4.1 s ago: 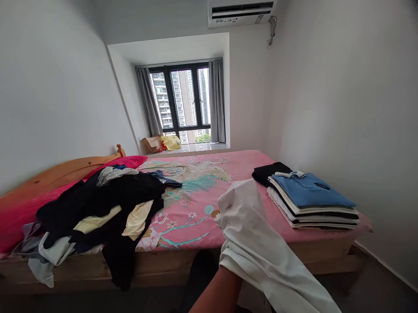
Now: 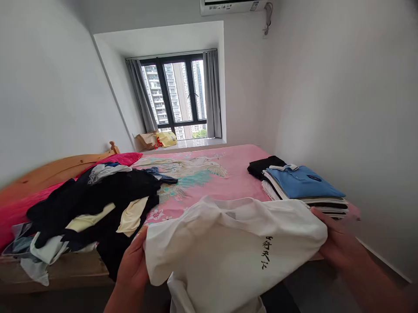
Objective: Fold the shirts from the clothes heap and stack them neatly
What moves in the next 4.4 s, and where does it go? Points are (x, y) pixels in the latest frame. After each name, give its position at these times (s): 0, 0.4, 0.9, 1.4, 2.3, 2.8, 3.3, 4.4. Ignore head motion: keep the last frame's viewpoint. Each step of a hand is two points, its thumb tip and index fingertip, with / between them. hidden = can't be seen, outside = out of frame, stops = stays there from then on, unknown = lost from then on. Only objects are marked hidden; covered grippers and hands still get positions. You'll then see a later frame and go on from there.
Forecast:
white printed T-shirt: (229, 250) (232, 255) (236, 255) (220, 247) (214, 268) (218, 219) (219, 195) (219, 199)
left hand: (148, 225)/(164, 226) (153, 230)/(148, 209) (130, 235)/(124, 233) (138, 227)/(135, 220) unknown

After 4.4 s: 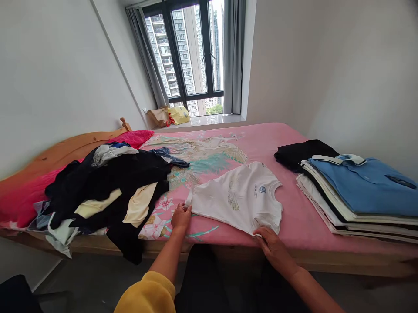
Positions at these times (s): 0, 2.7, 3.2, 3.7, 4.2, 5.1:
white printed T-shirt: (238, 198) outside (351, 273) outside (224, 129) (230, 202)
left hand: (189, 206)/(185, 204) (148, 203)/(152, 207) (89, 225)/(109, 224) (154, 180)/(156, 182) (158, 138)/(161, 138) (186, 240)/(191, 240)

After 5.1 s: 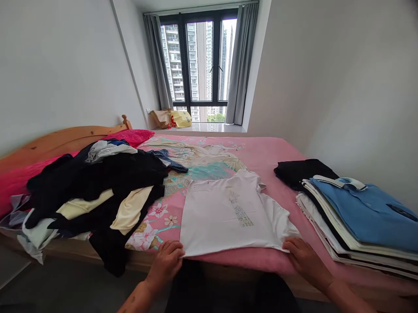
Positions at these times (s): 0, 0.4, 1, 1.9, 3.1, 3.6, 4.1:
left hand: (180, 255)/(185, 255) (186, 266)/(189, 263) (192, 190)/(193, 186) (188, 181)/(187, 182) unknown
right hand: (291, 251)/(283, 250) (275, 243)/(267, 240) (223, 223)/(219, 215) (224, 223)/(220, 215) (223, 222)/(221, 213) (223, 221)/(222, 211) (283, 229)/(283, 223)

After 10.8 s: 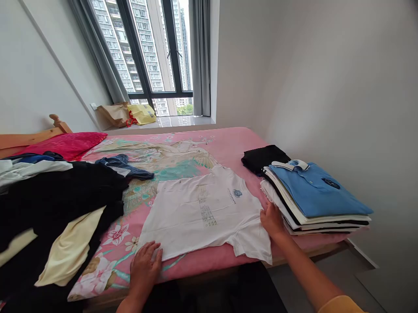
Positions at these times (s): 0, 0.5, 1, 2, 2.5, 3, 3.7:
left hand: (161, 250)/(160, 244) (158, 239)/(157, 234) (159, 241)/(159, 237) (160, 242)/(159, 239) (159, 242)/(160, 240) (217, 216)/(217, 205) (159, 209)/(157, 208)
right hand: (263, 210)/(264, 202) (249, 193)/(254, 198) (251, 191)/(253, 192) (233, 183)/(236, 177) (226, 197)/(227, 188) (227, 200)/(227, 193) (227, 200)/(227, 193)

